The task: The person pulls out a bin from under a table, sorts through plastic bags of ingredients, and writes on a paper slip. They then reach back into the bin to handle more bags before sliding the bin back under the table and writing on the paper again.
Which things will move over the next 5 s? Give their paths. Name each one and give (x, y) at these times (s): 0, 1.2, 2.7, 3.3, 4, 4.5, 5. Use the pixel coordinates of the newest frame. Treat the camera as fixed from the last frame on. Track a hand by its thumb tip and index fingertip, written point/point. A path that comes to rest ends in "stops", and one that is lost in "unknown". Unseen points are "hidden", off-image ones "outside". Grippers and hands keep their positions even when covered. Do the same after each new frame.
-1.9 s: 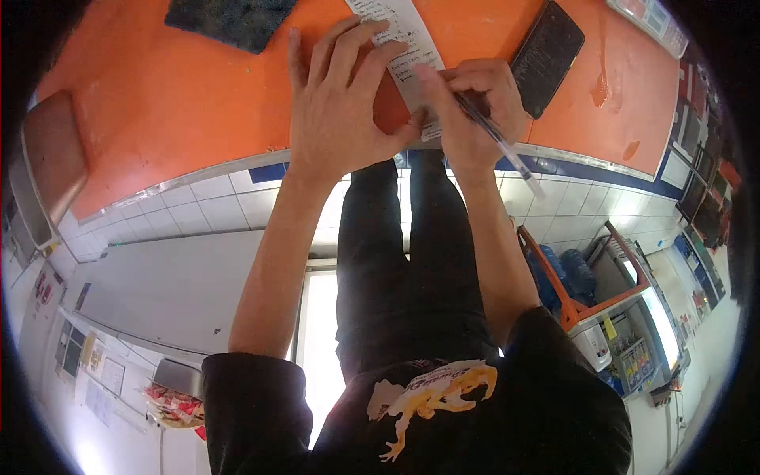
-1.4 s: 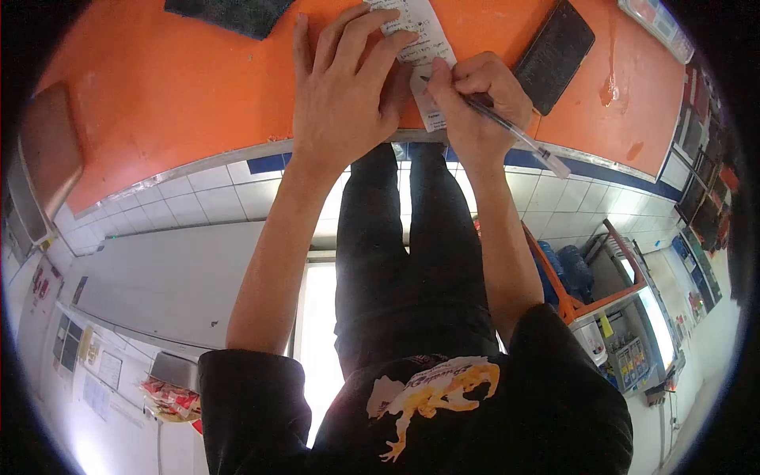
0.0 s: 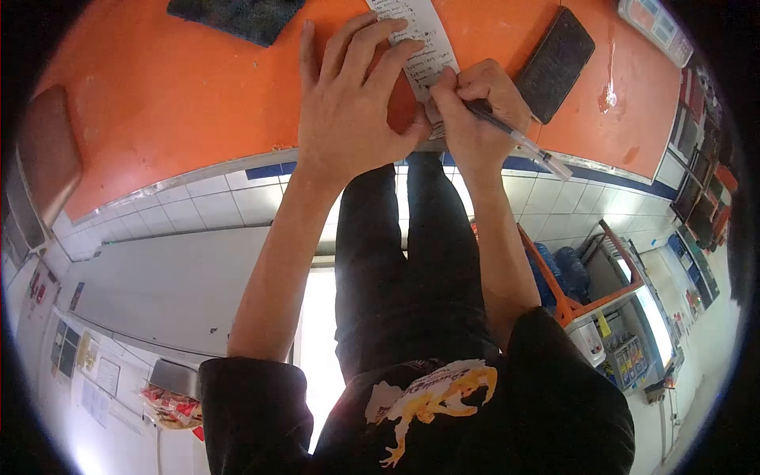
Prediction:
ballpoint pen: (506, 131) (509, 131) (510, 131) (602, 124) (589, 102) stops
left hand: (413, 111)/(415, 57) (412, 110)/(420, 54) (408, 110)/(408, 48) (414, 107)/(421, 59) (364, 196)/(333, 183) (381, 283)/(367, 275) (346, 298)/(337, 287)
right hand: (443, 76)/(461, 99) (458, 74)/(475, 99) (466, 72)/(478, 99) (586, 121)/(584, 131) (496, 226)/(504, 230) (468, 233)/(476, 220) (368, 251)/(386, 236)

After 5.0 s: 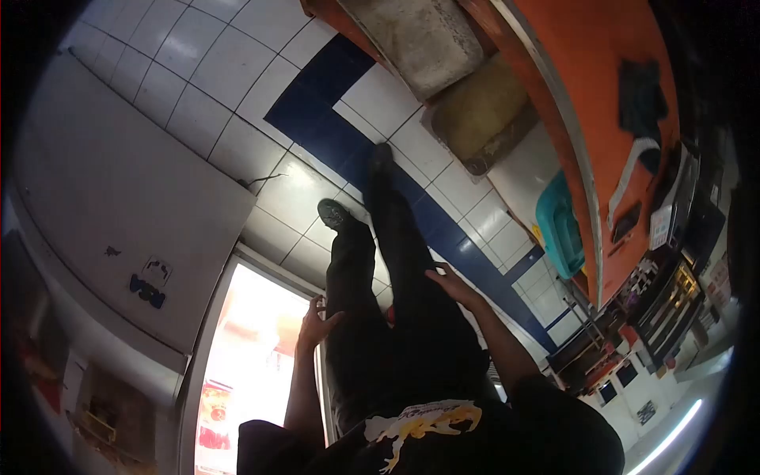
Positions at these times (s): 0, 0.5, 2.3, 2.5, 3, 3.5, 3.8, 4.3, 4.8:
left hand: (342, 314)/(321, 297) (317, 253)/(292, 239) (243, 408)/(235, 387) (219, 425)/(210, 403) (202, 383)/(200, 339) (298, 331)/(315, 275) (401, 229)/(423, 200) (421, 129)/(411, 112) (583, 239)/(590, 232)
right hand: (427, 271)/(432, 268) (417, 78)/(402, 82) (437, 393)/(439, 389) (449, 395)/(447, 383) (436, 405)/(430, 389) (427, 402)/(418, 392) (440, 428)/(432, 420) (392, 387)/(382, 383) (388, 409)/(370, 408)

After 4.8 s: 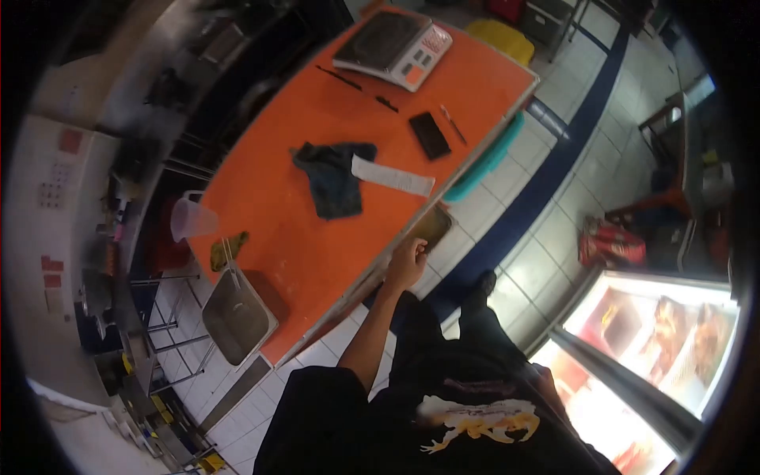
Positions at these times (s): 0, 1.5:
long white paper slip: (392, 178) (560, 56)
left hand: (425, 257)/(423, 244) (596, 68)/(589, 62)
right hand: (526, 369)/(525, 377) (594, 67)/(589, 74)

